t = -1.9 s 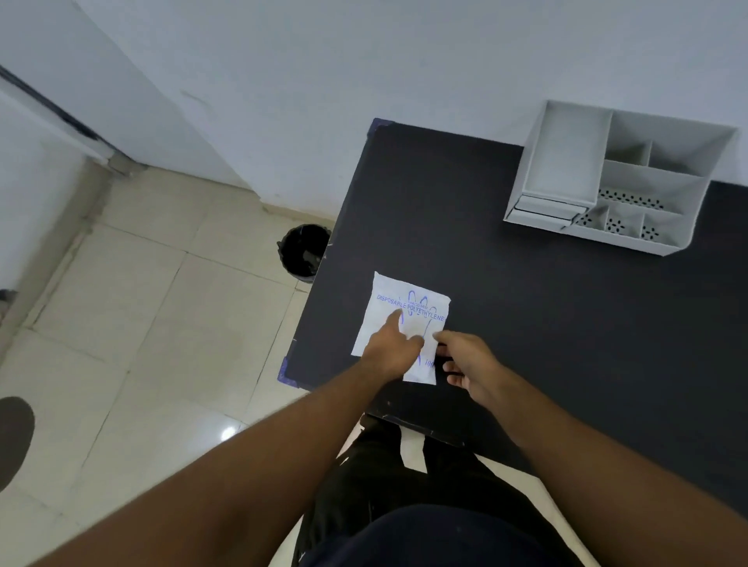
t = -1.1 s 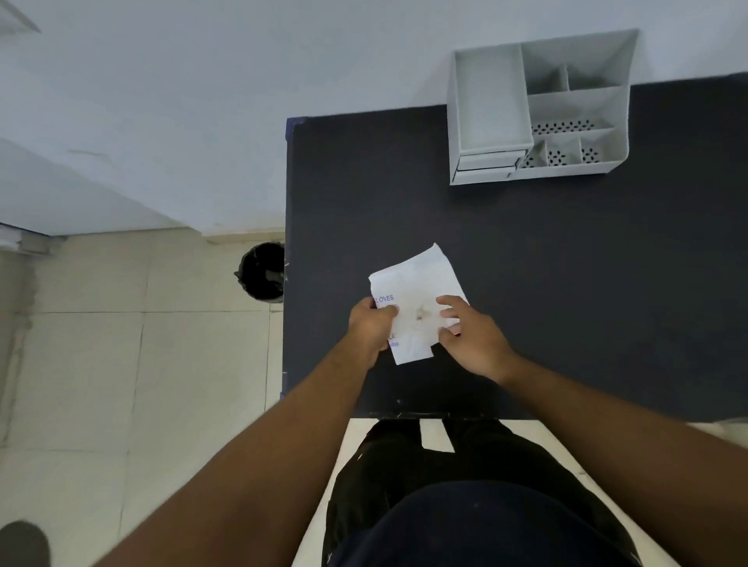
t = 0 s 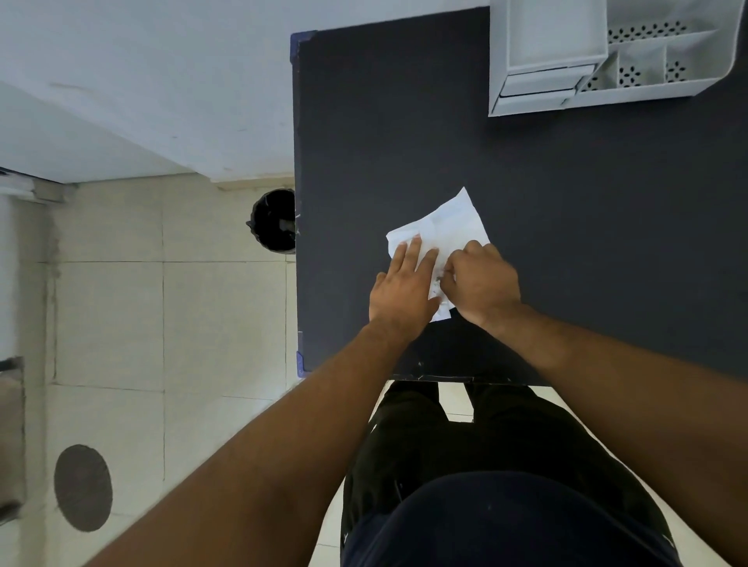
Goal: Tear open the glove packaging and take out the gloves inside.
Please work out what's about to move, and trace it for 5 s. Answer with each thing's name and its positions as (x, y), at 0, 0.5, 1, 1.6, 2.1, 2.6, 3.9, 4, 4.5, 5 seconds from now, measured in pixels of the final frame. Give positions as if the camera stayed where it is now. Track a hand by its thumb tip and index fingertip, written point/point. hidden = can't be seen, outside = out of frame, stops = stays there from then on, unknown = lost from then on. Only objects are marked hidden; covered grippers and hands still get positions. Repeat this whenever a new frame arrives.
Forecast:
white glove packet with blue print: (439, 249) (440, 249) (440, 247) (440, 247) (437, 254) (444, 249) (472, 239) (472, 237) (469, 239) (439, 250)
left hand: (440, 293)/(429, 245) (438, 289)/(427, 242) (433, 309)/(421, 275) (426, 270)/(424, 269) (400, 267)/(403, 272) (401, 266)/(407, 275) (402, 234)/(402, 236) (410, 224)/(409, 229) (430, 220)/(438, 224) (379, 227)/(393, 226)
right hand: (445, 267)/(454, 268) (447, 271)/(450, 275) (455, 279)/(453, 256) (454, 278)/(451, 261) (443, 280)/(442, 266) (431, 296)/(441, 256) (507, 247)/(508, 247) (507, 253)/(507, 254) (510, 263)/(504, 263) (496, 266)/(505, 255)

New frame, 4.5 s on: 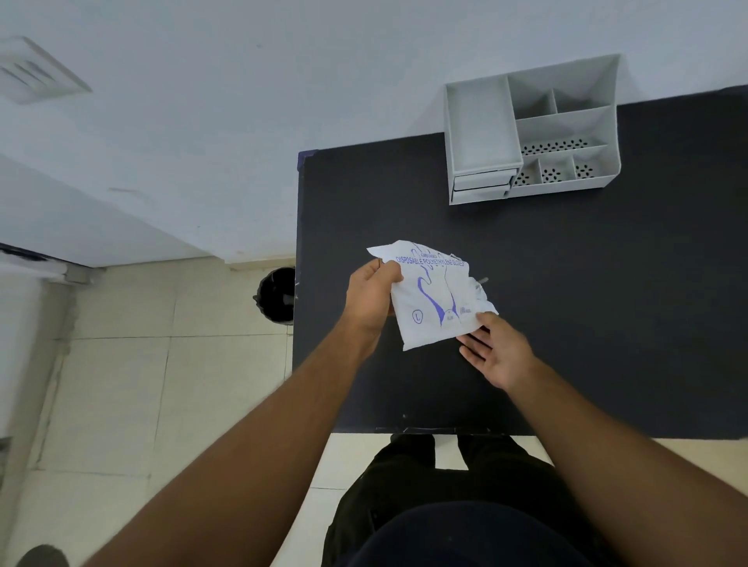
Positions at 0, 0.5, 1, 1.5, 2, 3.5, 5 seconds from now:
white glove packet with blue print: (435, 295) (412, 305) (388, 317) (380, 309) (389, 299) (389, 284) (376, 291)
left hand: (398, 278)/(405, 281) (359, 285)/(372, 285) (354, 325)/(329, 299) (427, 345)/(406, 321) (405, 344)/(399, 342) (422, 336)/(413, 333) (410, 351)/(395, 338)
right hand: (474, 316)/(471, 317) (463, 319)/(473, 311) (436, 329)/(435, 330) (431, 327)/(425, 329) (433, 322)/(430, 318) (424, 316)/(431, 313) (414, 321)/(418, 323)

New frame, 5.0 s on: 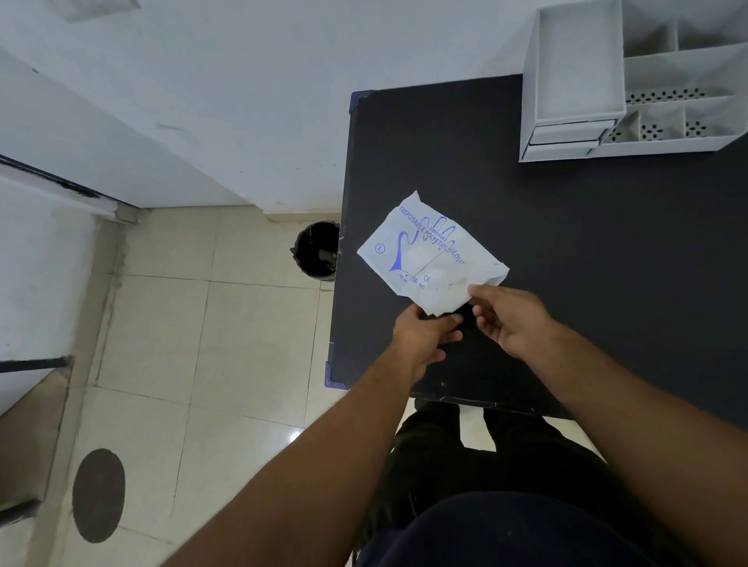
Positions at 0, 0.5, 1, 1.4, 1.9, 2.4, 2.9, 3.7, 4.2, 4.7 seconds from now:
white glove packet with blue print: (428, 251) (428, 249) (426, 248) (435, 247) (436, 263) (425, 295) (422, 305) (414, 275) (408, 276) (407, 278)
folded stack of white plastic gloves: (450, 293) (448, 288) (450, 293) (450, 298) (474, 304) (490, 298) (496, 307) (485, 288) (491, 283) (494, 294)
left hand: (458, 319)/(442, 303) (457, 302)/(452, 307) (436, 316)/(434, 312) (430, 283)/(430, 288) (449, 313)/(457, 319) (468, 299)/(472, 256) (481, 322)/(468, 272) (435, 294)/(450, 244) (447, 312)/(452, 255) (450, 306)/(448, 254)
right hand: (467, 288)/(469, 290) (464, 282)/(476, 287) (473, 287)/(478, 285) (474, 298)/(471, 296) (501, 290)/(502, 288) (511, 279)/(499, 270) (505, 278)/(497, 282) (502, 290)/(499, 271) (499, 295)/(492, 272) (503, 275)/(501, 271)

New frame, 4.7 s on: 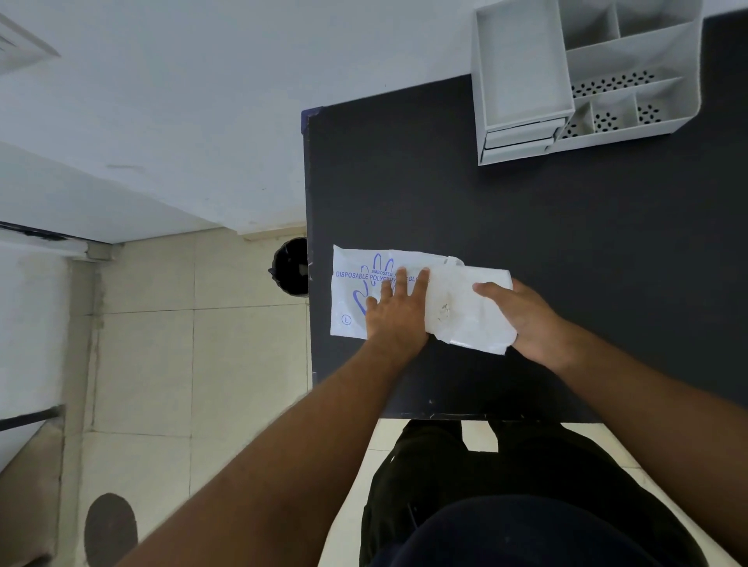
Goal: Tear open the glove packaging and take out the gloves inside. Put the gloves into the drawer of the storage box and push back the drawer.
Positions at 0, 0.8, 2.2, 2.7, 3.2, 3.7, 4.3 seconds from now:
white glove packet with blue print: (386, 292) (385, 293) (425, 283) stops
folded stack of white plastic gloves: (470, 307) (482, 296) (434, 177) (437, 183) (446, 200) (489, 209) (502, 196)
grey plastic storage box drawer: (522, 134) (522, 134) (525, 124) (542, 150) (551, 170) (599, 107) (599, 107)
left hand: (429, 322)/(420, 269) (439, 328)/(422, 267) (443, 183)/(424, 173) (437, 183)/(423, 176) (446, 205)/(434, 194) (471, 220)/(479, 207) (489, 158)/(475, 165)
right hand: (475, 288)/(474, 282) (485, 298)/(491, 277) (528, 119)/(519, 128) (528, 191)/(520, 201) (537, 219)/(527, 227) (529, 147)/(509, 172) (524, 161)/(518, 150)

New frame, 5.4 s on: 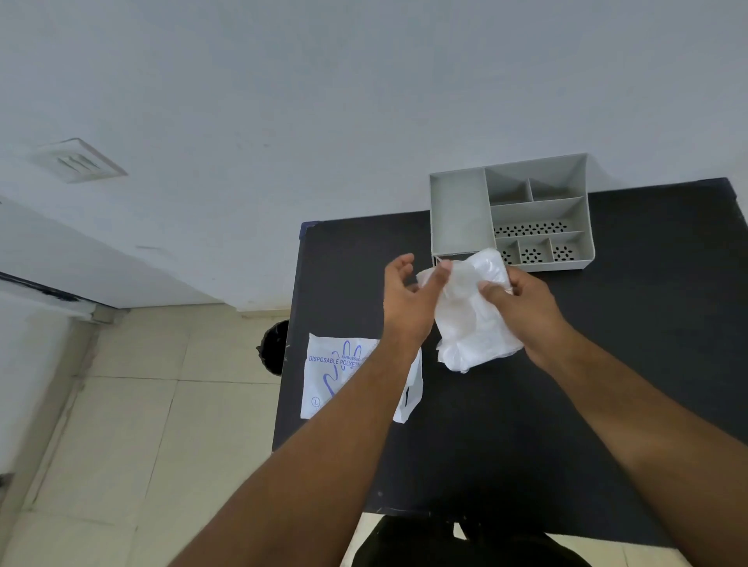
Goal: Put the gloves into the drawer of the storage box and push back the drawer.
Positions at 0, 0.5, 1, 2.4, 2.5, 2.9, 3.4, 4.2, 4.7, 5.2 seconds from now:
folded stack of white plastic gloves: (472, 310) (459, 312) (450, 312) (467, 301) (468, 301) (466, 301) (466, 288) (464, 289) (465, 294) (465, 287)
left hand: (448, 262)/(418, 252) (421, 289)/(424, 266) (425, 291)/(419, 281) (447, 282)/(428, 269) (448, 280)/(431, 265) (440, 276)/(421, 264) (467, 314)/(461, 297) (459, 313)/(451, 291) (470, 336)/(448, 287) (465, 320)/(450, 282)
right hand: (481, 280)/(478, 275) (472, 283)/(470, 274) (461, 283)/(460, 270) (488, 278)/(490, 271) (491, 281)/(492, 272) (489, 281)/(496, 269) (476, 304)/(484, 277) (469, 306)/(466, 281) (468, 315)/(470, 314) (464, 314)/(469, 301)

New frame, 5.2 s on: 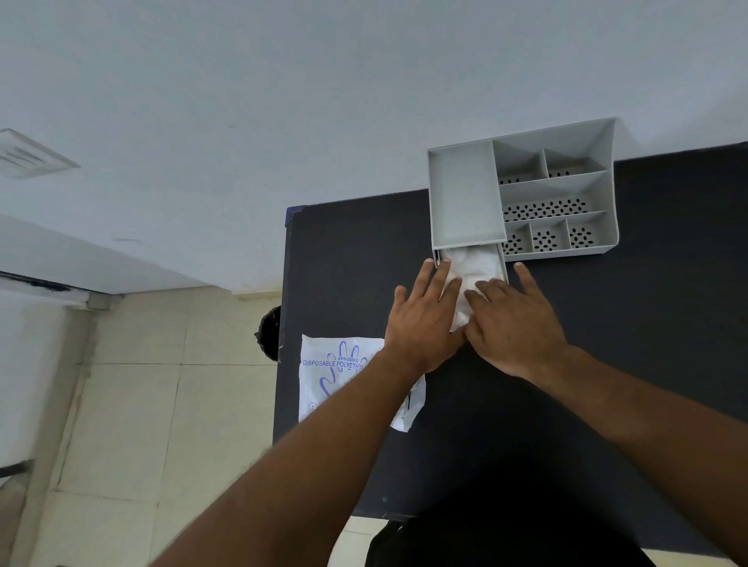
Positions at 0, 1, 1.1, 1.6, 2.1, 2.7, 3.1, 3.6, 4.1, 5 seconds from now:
left hand: (470, 322)/(453, 277) (459, 331)/(440, 296) (461, 332)/(445, 303) (463, 334)/(451, 296) (473, 338)/(467, 292) (468, 307)/(447, 273) (470, 316)/(446, 274) (454, 339)/(448, 284) (453, 344)/(452, 277) (453, 321)/(456, 271)
right hand: (470, 318)/(475, 298) (470, 330)/(474, 324) (470, 329)/(474, 323) (471, 288)/(461, 265) (466, 293)/(462, 269) (470, 301)/(467, 272) (466, 307)/(467, 295) (456, 304)/(460, 276) (461, 308)/(464, 295) (459, 322)/(462, 299)

